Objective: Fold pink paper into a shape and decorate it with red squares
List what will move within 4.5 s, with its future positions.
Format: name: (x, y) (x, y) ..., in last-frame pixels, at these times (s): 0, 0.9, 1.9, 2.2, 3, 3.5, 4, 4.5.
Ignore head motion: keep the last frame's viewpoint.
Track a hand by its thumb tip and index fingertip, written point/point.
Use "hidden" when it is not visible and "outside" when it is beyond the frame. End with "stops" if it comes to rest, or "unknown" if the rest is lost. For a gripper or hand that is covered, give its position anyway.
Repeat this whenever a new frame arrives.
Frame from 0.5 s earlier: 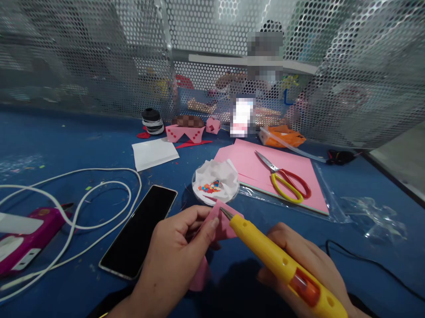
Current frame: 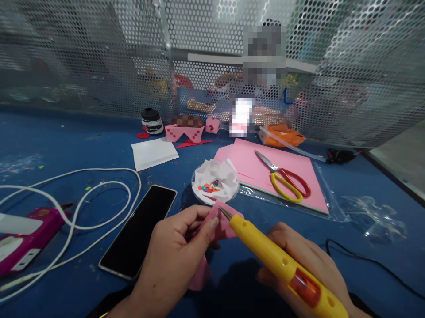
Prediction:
pink paper cutout: (219, 230) (215, 231) (210, 235) (223, 241) (241, 248) stops
yellow hot glue gun: (286, 267) hidden (370, 202) (377, 207) stops
left hand: (222, 217)/(228, 214) (220, 213)/(223, 212) (218, 217)/(216, 214) (222, 228)/(227, 227) (227, 245)/(234, 255) (230, 249)/(237, 258) stops

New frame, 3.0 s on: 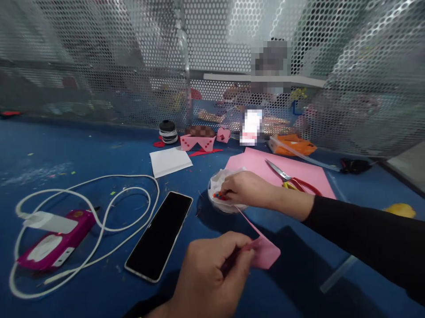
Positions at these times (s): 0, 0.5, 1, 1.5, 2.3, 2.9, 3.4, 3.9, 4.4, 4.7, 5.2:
pink paper cutout: (263, 253) (266, 254) (265, 253) (265, 254) (260, 249) (249, 248) (279, 244) (281, 265) (276, 272) stops
small red square: hidden hidden hidden hidden hidden (302, 245) (315, 243) (298, 244) (288, 245) (288, 243) (296, 240)
left hand: (249, 249)/(256, 260) (252, 254)/(259, 263) (249, 253)/(258, 262) (250, 253)/(259, 261) (248, 248)/(256, 258) (259, 235)/(253, 220) (290, 229)/(270, 206) (296, 251)/(296, 250) (293, 250)/(286, 251) (290, 246)/(284, 249) (290, 250)/(290, 259)
right hand: (227, 193)/(225, 198) (224, 195)/(226, 199) (226, 193)/(225, 198) (227, 190)/(223, 195) (231, 187)/(228, 192) (303, 237)/(301, 246) (320, 241)/(313, 249) (307, 247)/(300, 248) (298, 249)/(289, 250) (302, 246)/(293, 243) (297, 248)/(294, 252)

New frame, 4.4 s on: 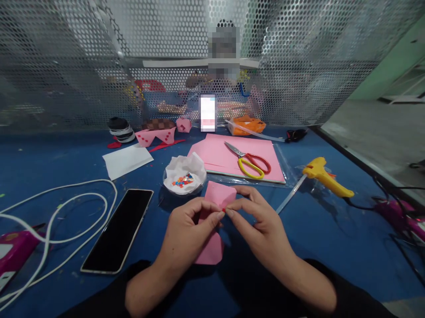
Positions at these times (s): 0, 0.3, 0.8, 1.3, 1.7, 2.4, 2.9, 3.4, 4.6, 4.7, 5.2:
pink paper cutout: (212, 233) (212, 233) (214, 232) (216, 212) (209, 229) (217, 235) (217, 236) (217, 237) (205, 233) stops
small red square: (223, 210) (223, 209) (228, 205) (233, 200) (231, 207) (225, 206) (225, 207) (225, 208) (214, 207) (214, 206) (214, 202)
left hand: (225, 213)/(223, 216) (223, 211)/(222, 215) (224, 214)/(225, 221) (223, 217)/(224, 223) (220, 207)/(211, 205) (228, 216)/(230, 211) (228, 214)/(230, 210) (229, 213)/(230, 211) (214, 201)/(215, 213) stops
right hand: (231, 211)/(224, 214) (233, 208)/(226, 208) (230, 211)/(228, 214) (236, 200)/(238, 208) (234, 206)/(235, 213) (231, 204)/(232, 211) (231, 204)/(232, 211) (232, 204)/(234, 209) (229, 213)/(231, 196) stops

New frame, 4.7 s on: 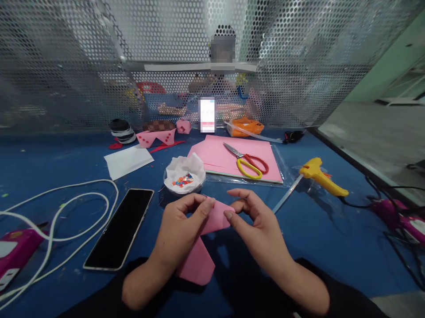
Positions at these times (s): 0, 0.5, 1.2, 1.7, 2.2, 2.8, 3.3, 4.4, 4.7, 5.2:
yellow hot glue gun: (318, 175) (318, 175) (318, 175) (313, 170) (321, 169) (259, 225) (256, 225) stops
small red square: (213, 204) (213, 200) (213, 195) (212, 194) (207, 193) (205, 189) stops
left hand: (214, 199)/(214, 211) (215, 200)/(215, 212) (221, 209)/(216, 218) (219, 209)/(217, 218) (215, 207)/(217, 214) (214, 200)/(215, 211) stops
right hand: (227, 211)/(229, 195) (227, 210)/(228, 196) (275, 185)/(276, 169) (317, 181)/(316, 183) (302, 176)/(292, 174) (244, 229)/(241, 231) (242, 229)/(243, 234) (243, 228)/(249, 235) stops

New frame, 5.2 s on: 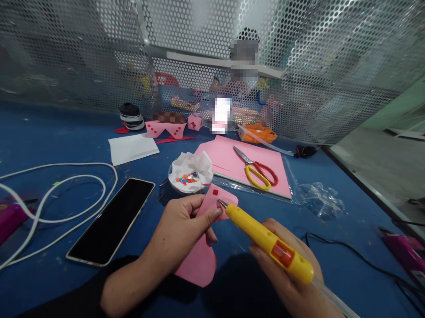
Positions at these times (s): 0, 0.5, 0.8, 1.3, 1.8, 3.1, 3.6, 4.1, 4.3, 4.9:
pink paper cutout: (203, 238) (203, 239) (203, 239) (203, 239) (203, 238) (201, 240) (184, 247) (182, 249) (189, 252) (204, 239)
yellow hot glue gun: (268, 241) (268, 242) (268, 242) (270, 242) (271, 243) (332, 187) (324, 191) (329, 196) stops
small red square: (215, 192) (215, 192) (215, 192) (215, 192) (215, 191) (216, 197) (208, 203) (208, 209) (212, 216) (214, 218)
left hand: (225, 207)/(224, 215) (226, 207)/(225, 214) (225, 208)/(225, 214) (225, 206)/(225, 214) (224, 206)/(223, 215) (222, 211)/(215, 209) (211, 215)/(204, 222) (207, 218)/(204, 231) (207, 226)/(205, 240) (208, 227)/(210, 241)
right hand: (252, 242)/(257, 251) (252, 243)/(259, 252) (252, 242)/(258, 252) (253, 242)/(259, 251) (255, 243)/(260, 253) (323, 197)/(319, 191) (332, 201)/(327, 198) (270, 227)/(241, 220) (237, 180)/(226, 179) (190, 177)/(191, 182)

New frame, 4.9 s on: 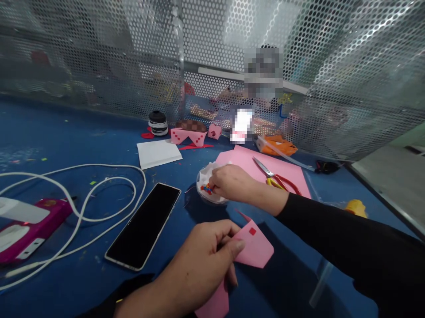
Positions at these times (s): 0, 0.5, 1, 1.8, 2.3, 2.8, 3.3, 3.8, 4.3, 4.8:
pink paper cutout: (244, 252) (245, 254) (245, 253) (225, 256) (244, 243) (254, 245) (252, 264) (252, 263) (256, 261) (251, 251)
small red square: (252, 231) (254, 232) (253, 230) (245, 217) (253, 208) (261, 208) (262, 212) stops
small red square: hidden hidden hidden (250, 181) (282, 237) (284, 230) (266, 241) (266, 242) (274, 238) (282, 235)
left hand: (248, 240)/(250, 255) (247, 241)/(250, 256) (246, 240)/(250, 253) (245, 229)/(245, 230) (255, 222)/(247, 206) (260, 237)/(248, 234) (268, 244)/(265, 244) (264, 241)/(262, 247) (267, 243)/(263, 250) (254, 243)/(259, 247)
right hand: (216, 184)/(216, 190) (211, 187)/(212, 191) (214, 187)/(211, 192) (253, 182)/(249, 185) (288, 237)/(280, 238) (290, 228)/(282, 233) (278, 242)/(270, 244) (279, 241)/(272, 239) (272, 243)/(269, 246) (287, 234)/(286, 243)

